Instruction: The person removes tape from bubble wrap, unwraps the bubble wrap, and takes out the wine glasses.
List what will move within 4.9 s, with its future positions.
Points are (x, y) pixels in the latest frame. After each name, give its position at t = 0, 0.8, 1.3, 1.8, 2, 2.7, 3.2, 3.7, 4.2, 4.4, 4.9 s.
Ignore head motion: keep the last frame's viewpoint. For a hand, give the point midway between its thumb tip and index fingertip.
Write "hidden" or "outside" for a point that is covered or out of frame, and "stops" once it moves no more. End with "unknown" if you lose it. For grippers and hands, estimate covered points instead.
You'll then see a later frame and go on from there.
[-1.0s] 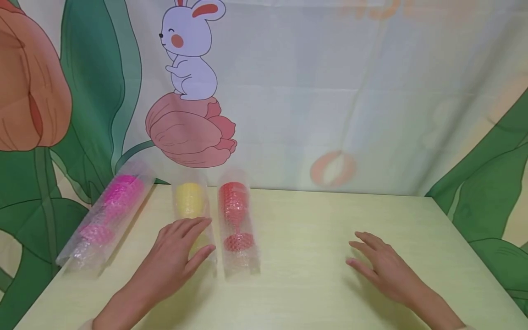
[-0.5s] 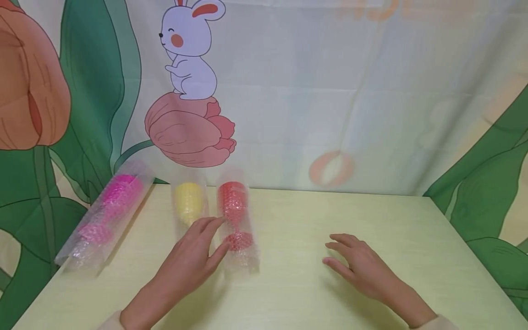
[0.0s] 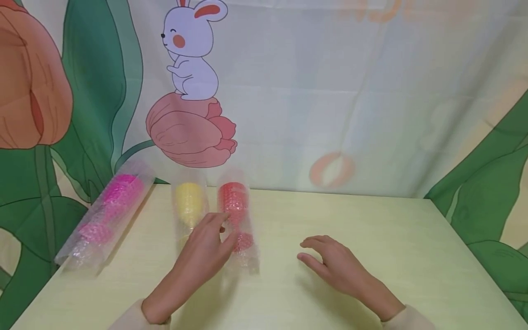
red plastic wine glass: (235, 207) (235, 207) (232, 206) (237, 207) (240, 208) (255, 215) (269, 224) (280, 231) (291, 238) (296, 240) (298, 242)
clear bubble wrap sheet: (238, 226) (238, 226) (237, 222) (242, 223) (245, 223) (261, 232) (274, 243) (285, 249) (295, 255) (300, 256) (302, 259)
left hand: (232, 216) (239, 218) (238, 226) (245, 226) (249, 227) (262, 237) (273, 246) (283, 256) (293, 266) (296, 271) (300, 268)
right hand: (290, 242) (266, 236) (254, 227) (250, 225) (253, 227) (266, 237) (278, 249) (289, 259) (299, 269) (303, 273) (306, 272)

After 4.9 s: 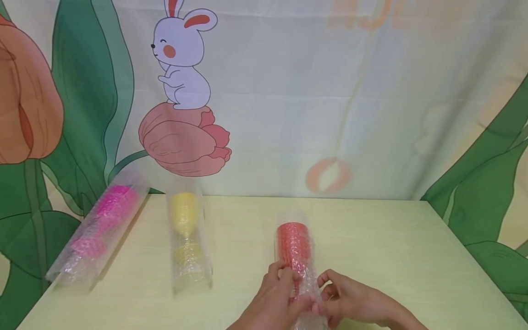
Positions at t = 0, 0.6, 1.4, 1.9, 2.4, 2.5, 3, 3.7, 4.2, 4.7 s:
left hand: (297, 277) (292, 269) (288, 263) (284, 263) (280, 260) stops
right hand: (304, 280) (304, 269) (295, 257) (294, 260) (300, 260) (298, 259) (300, 255) (295, 257) (292, 256) (290, 255)

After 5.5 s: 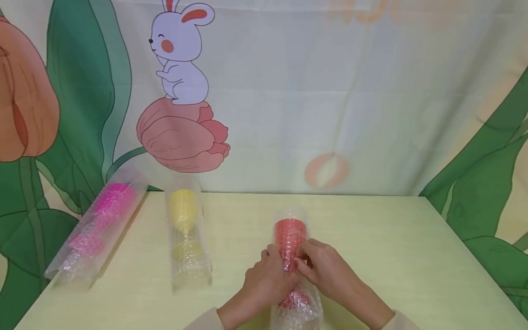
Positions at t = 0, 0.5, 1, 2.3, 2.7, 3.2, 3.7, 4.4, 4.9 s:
left hand: (280, 255) (282, 253) (282, 251) (284, 234) (275, 230) (276, 231) (278, 231) (280, 234) (284, 228)
right hand: (289, 251) (292, 246) (287, 241) (309, 238) (314, 240) (315, 227) (300, 218) (302, 231) (299, 231)

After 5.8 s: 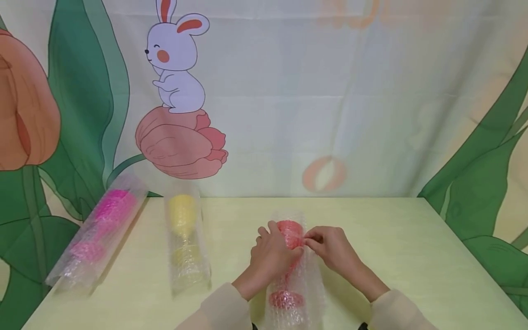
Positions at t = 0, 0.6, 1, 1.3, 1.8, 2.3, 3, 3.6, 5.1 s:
red plastic wine glass: (290, 244) (291, 243) (291, 244) (292, 243) (291, 244) (291, 243) (291, 244) (291, 242) (278, 242)
strip of clear tape: (302, 240) (303, 239) (301, 238) (302, 237) (303, 237) (307, 231) (326, 226) hidden hidden
right hand: (293, 233) (295, 234) (292, 233) (294, 233) (294, 230) (296, 225) (309, 225) (304, 236) (306, 245)

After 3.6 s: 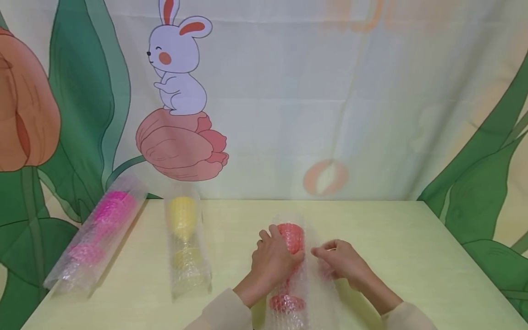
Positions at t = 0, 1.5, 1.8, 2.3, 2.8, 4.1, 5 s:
red plastic wine glass: (291, 246) (278, 245) (275, 245) (270, 245) (267, 247) (287, 249) (283, 250)
clear bubble wrap sheet: (302, 275) (298, 276) (297, 276) (294, 276) (292, 277) (318, 276) (317, 277)
left hand: (282, 236) (280, 237) (274, 235) (264, 235) (265, 235) (279, 234) (273, 233)
right hand: (305, 239) (307, 248) (307, 249) (310, 252) (310, 255) (339, 261) (340, 262)

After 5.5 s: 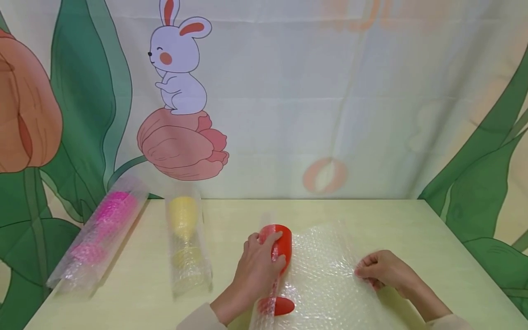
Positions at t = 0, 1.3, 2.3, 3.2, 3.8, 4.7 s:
red plastic wine glass: (280, 250) (268, 254) (268, 254) (263, 253) (257, 251) (249, 243)
clear bubble wrap sheet: (315, 276) (313, 280) (306, 282) stops
left hand: (275, 236) (259, 242) (259, 242) (255, 244) (249, 244) (242, 234)
right hand: (341, 262) (346, 265) (347, 250) (335, 262) stops

